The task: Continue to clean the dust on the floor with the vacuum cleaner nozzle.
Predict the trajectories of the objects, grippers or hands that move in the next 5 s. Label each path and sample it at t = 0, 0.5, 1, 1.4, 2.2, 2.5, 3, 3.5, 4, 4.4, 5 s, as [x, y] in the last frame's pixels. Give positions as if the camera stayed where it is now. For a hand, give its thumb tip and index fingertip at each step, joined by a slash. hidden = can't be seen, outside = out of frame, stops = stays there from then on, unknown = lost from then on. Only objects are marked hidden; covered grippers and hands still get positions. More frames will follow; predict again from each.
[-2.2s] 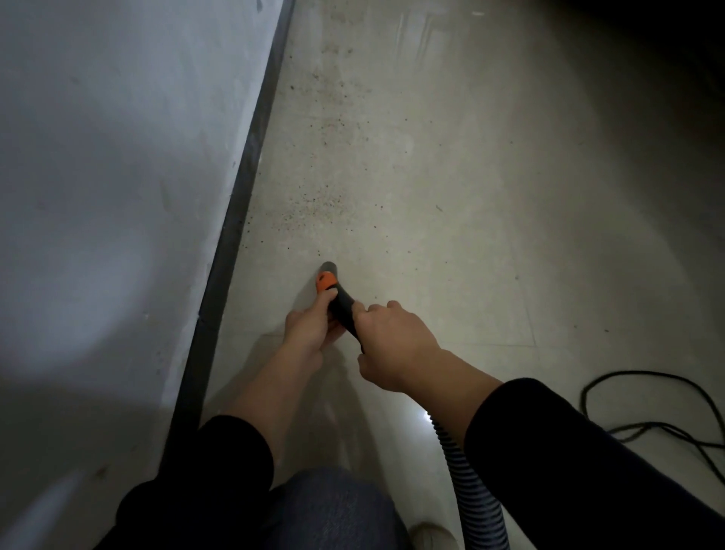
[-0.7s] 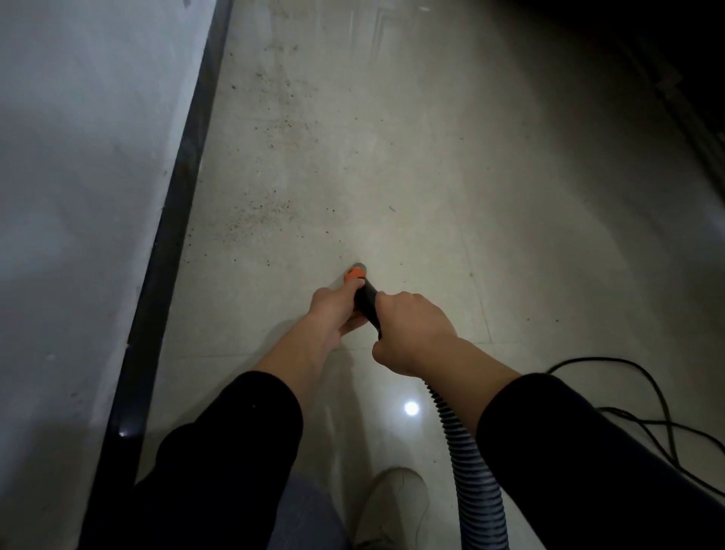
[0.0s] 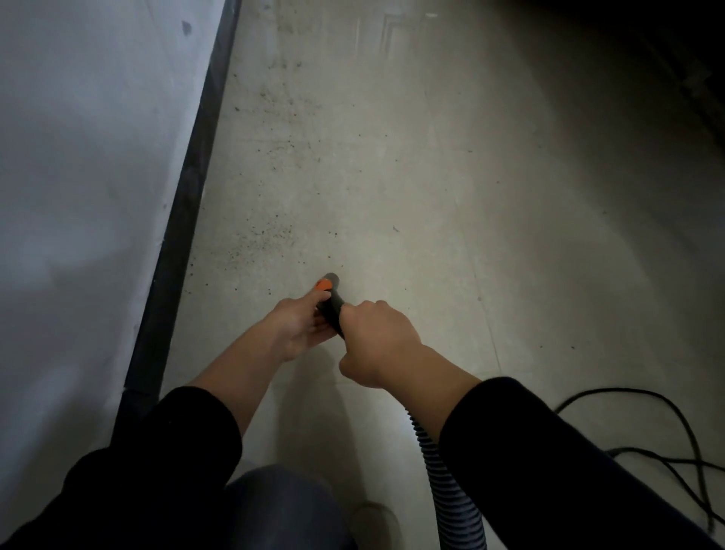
vacuum hose with black and orange nozzle: [333, 311] [308, 318] [279, 329] [253, 330] [200, 330] [201, 322] [245, 315] [292, 314] [338, 307] [350, 293] [315, 291]
left hand: [331, 294]/[332, 310] [304, 302]/[306, 314] [276, 310]/[282, 325] [249, 310]/[258, 323] [191, 311]/[202, 318] [192, 303]/[204, 308] [238, 295]/[244, 305] [285, 294]/[291, 306] [333, 289]/[335, 301] [343, 273]/[344, 287] [307, 275]/[309, 288]
right hand: [349, 342]/[344, 324] [320, 354]/[318, 330] [295, 360]/[292, 338] [269, 362]/[265, 338] [216, 359]/[208, 328] [215, 352]/[208, 322] [255, 346]/[250, 314] [304, 345]/[302, 319] [354, 336]/[352, 317] [365, 322]/[363, 298] [330, 319]/[324, 294]

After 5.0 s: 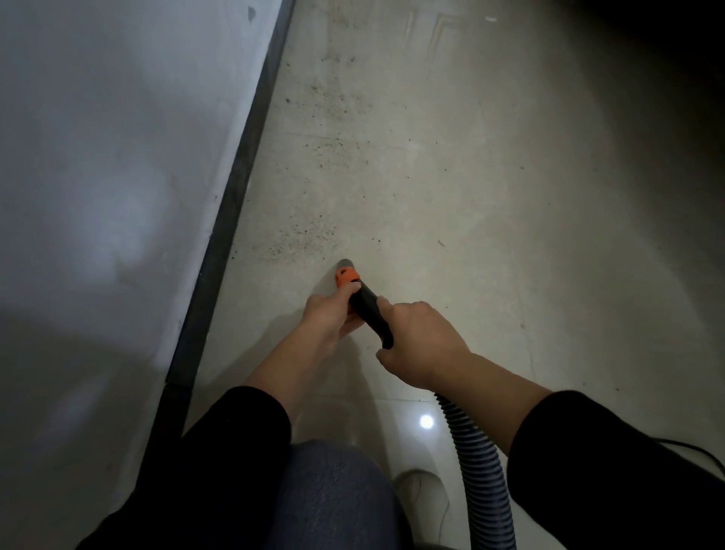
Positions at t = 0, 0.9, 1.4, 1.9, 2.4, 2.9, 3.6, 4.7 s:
vacuum hose with black and orange nozzle: [366, 305] [302, 292] [264, 289] [272, 281] [318, 280] [357, 284] [397, 286] [369, 248]
left hand: [357, 285]/[354, 298] [291, 276]/[292, 286] [253, 273]/[257, 284] [262, 265]/[268, 275] [310, 265]/[309, 277] [348, 269]/[345, 281] [389, 269]/[382, 280] [360, 238]/[353, 253]
right hand: [383, 339]/[378, 311] [322, 321]/[312, 291] [285, 317]/[274, 284] [291, 308]/[282, 274] [336, 310]/[329, 277] [370, 316]/[367, 280] [411, 316]/[408, 280] [401, 270]/[386, 244]

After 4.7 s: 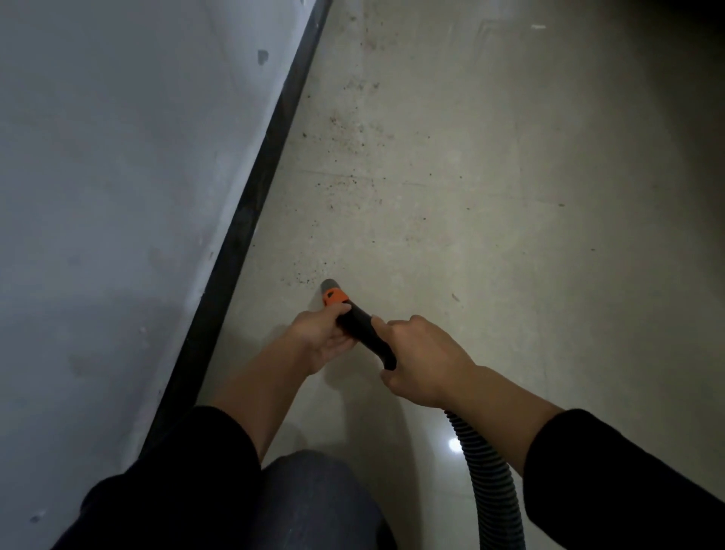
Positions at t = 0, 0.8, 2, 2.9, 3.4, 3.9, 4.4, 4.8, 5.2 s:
vacuum hose with black and orange nozzle: [357, 324] [287, 320] [296, 308] [370, 316] [354, 308] [315, 294] [325, 283] [358, 278] [396, 261]
left hand: [350, 310]/[345, 320] [278, 305]/[280, 316] [289, 293]/[293, 304] [366, 298]/[364, 309] [351, 287]/[349, 303] [311, 279]/[315, 286] [320, 270]/[321, 280] [353, 264]/[354, 275] [393, 247]/[389, 260]
right hand: [386, 359]/[372, 325] [307, 352]/[295, 318] [306, 339]/[300, 302] [378, 352]/[376, 318] [362, 339]/[360, 309] [330, 320]/[324, 292] [337, 309]/[332, 276] [366, 304]/[365, 277] [411, 284]/[406, 261]

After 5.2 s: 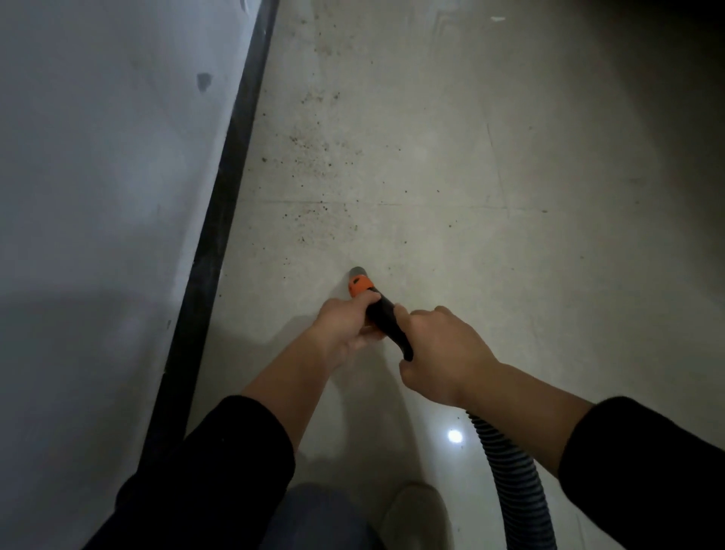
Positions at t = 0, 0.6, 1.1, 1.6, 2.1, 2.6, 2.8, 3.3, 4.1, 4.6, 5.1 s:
vacuum hose with black and orange nozzle: [383, 315] [392, 314] [400, 322] [339, 318] [290, 320] [248, 329] [246, 323] [271, 299] [295, 293] [270, 280] [298, 271]
left hand: [377, 295]/[374, 307] [388, 297]/[386, 307] [397, 305]/[396, 315] [334, 300]/[337, 310] [282, 301]/[288, 313] [238, 307]/[241, 321] [232, 299]/[237, 314] [262, 281]/[267, 293] [287, 275]/[288, 290] [259, 262]/[264, 276] [289, 249]/[290, 264]
right hand: [403, 349]/[395, 319] [407, 349]/[398, 311] [416, 358]/[408, 323] [357, 350]/[345, 316] [310, 350]/[291, 314] [269, 356]/[255, 330] [265, 350]/[251, 323] [283, 328]/[271, 295] [313, 318]/[299, 288] [285, 305]/[274, 274] [314, 296]/[307, 271]

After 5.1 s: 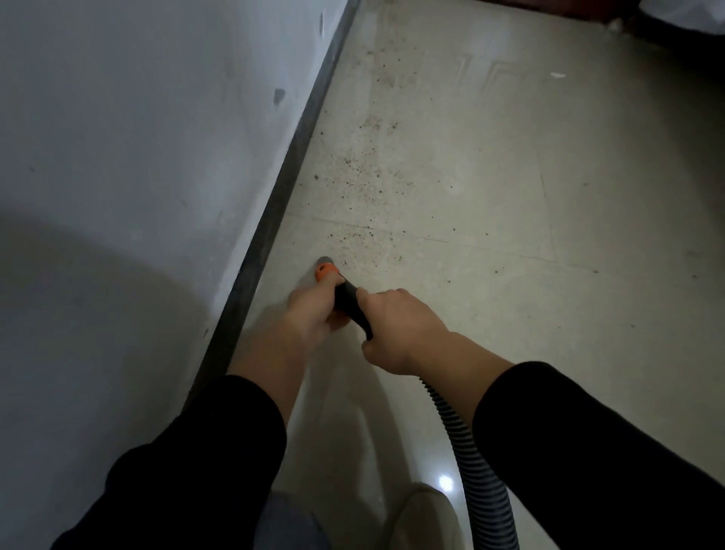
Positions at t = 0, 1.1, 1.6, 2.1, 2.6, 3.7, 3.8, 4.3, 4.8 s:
vacuum hose with black and orange nozzle: [348, 299] [404, 317] [426, 312] [460, 332] [420, 303] [341, 287] [331, 285] [323, 272] [383, 261]
left hand: [340, 275]/[336, 289] [397, 293]/[391, 310] [422, 292]/[416, 305] [458, 309]/[450, 323] [414, 285]/[412, 298] [334, 267]/[328, 281] [325, 265]/[320, 282] [317, 256]/[316, 269] [374, 248]/[369, 258]
right hand: [367, 331]/[361, 303] [416, 353]/[415, 320] [438, 347]/[437, 313] [474, 370]/[474, 343] [434, 337]/[430, 307] [355, 316]/[351, 288] [347, 312]/[342, 285] [342, 295]/[335, 268] [404, 286]/[394, 260]

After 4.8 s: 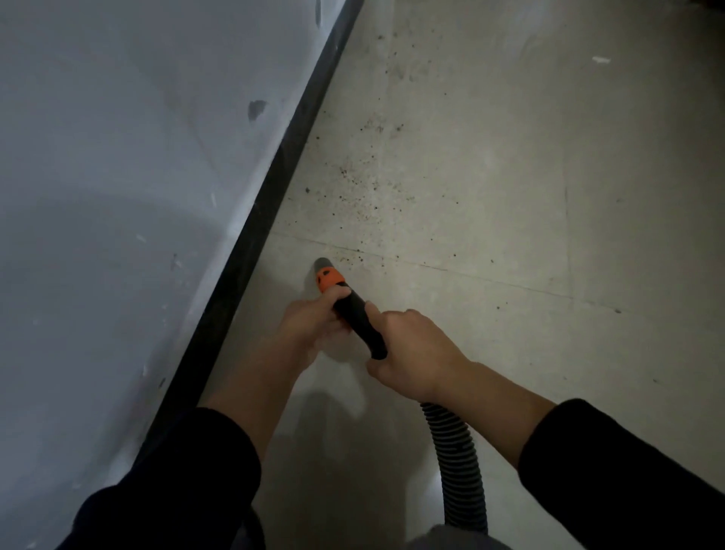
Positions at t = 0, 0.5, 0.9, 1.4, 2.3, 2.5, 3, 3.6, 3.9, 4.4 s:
vacuum hose with black and orange nozzle: [355, 313] [392, 311] [400, 315] [441, 322] [400, 306] [378, 300] [338, 284] [311, 287] [307, 286] [302, 263]
left hand: [349, 293]/[344, 303] [388, 293]/[384, 308] [397, 295]/[392, 308] [440, 303]/[432, 315] [396, 287]/[395, 299] [374, 280]/[372, 292] [334, 263]/[336, 279] [303, 264]/[304, 278] [298, 266]/[299, 276] [301, 247]/[306, 257]
right hand: [371, 351]/[364, 316] [416, 350]/[411, 324] [418, 356]/[412, 321] [457, 366]/[454, 332] [411, 345]/[410, 311] [385, 336]/[386, 296] [346, 314]/[343, 281] [319, 314]/[313, 281] [316, 315]/[309, 285] [315, 289]/[308, 254]

